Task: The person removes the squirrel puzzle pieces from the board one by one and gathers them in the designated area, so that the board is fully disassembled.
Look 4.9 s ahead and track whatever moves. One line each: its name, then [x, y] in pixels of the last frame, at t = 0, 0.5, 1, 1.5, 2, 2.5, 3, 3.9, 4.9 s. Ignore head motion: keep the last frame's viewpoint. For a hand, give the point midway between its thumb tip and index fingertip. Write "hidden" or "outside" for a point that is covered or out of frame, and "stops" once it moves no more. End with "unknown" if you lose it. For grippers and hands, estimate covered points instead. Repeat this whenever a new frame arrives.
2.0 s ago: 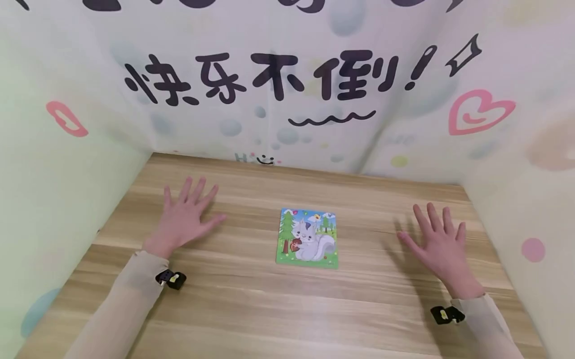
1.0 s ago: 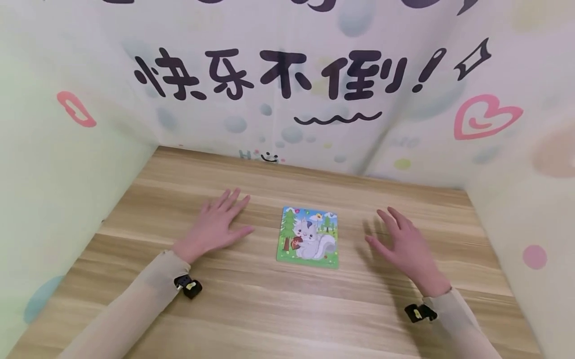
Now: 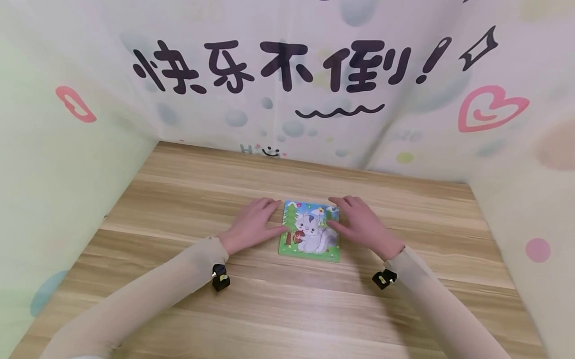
right hand: [327, 212] [310, 211] [300, 215] [297, 216] [294, 215] [294, 218] [294, 216] stops

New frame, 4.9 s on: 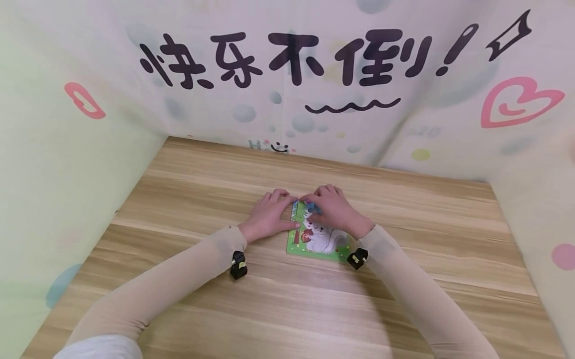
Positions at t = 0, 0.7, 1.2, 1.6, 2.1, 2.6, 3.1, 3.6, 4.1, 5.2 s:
puzzle piece with green pine tree: [304, 210] [314, 211] [350, 213] [377, 218] stops
right hand: [303, 210] [319, 212] [354, 213] [379, 219] [381, 218] [380, 218] [380, 214] [348, 212] [328, 215] [314, 221]

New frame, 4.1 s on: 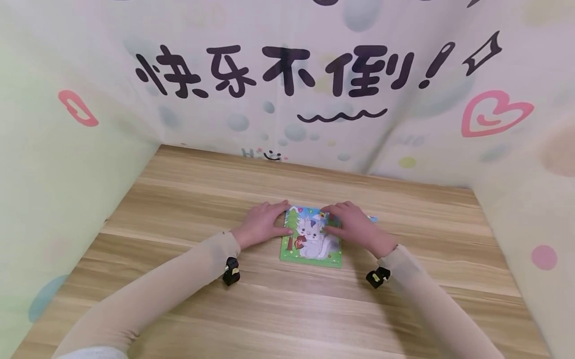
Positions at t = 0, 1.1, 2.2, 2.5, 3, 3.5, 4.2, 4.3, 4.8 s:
right hand: [321, 222] [307, 227] stops

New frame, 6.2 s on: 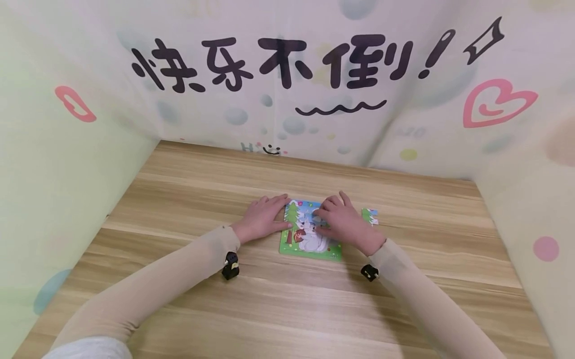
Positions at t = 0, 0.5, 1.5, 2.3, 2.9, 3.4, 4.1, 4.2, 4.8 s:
puzzle piece with blue sky and squirrel ear: [314, 218] [320, 221] [389, 218] stops
right hand: [315, 224] [323, 225] [394, 223] stops

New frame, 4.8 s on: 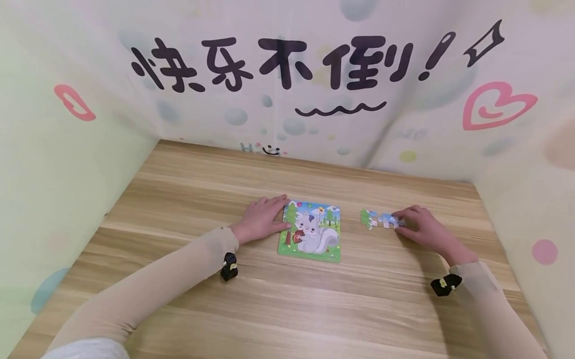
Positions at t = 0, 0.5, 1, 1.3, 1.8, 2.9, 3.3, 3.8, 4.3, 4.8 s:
right hand: [394, 224] [392, 219] [355, 215] [334, 221] [324, 226] [324, 224] [325, 225] [324, 224] [327, 222] [330, 219]

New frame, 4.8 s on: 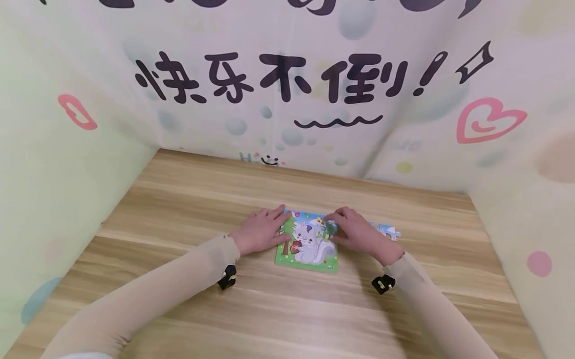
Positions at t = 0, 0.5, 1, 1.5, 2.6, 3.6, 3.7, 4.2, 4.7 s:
puzzle piece with flower and small trees: [327, 226] [327, 228] [334, 228] [367, 229] [408, 236] stops
right hand: [327, 230] [331, 232] [338, 230] [368, 229] [411, 239] [411, 238] [410, 238] [410, 238] [392, 235]

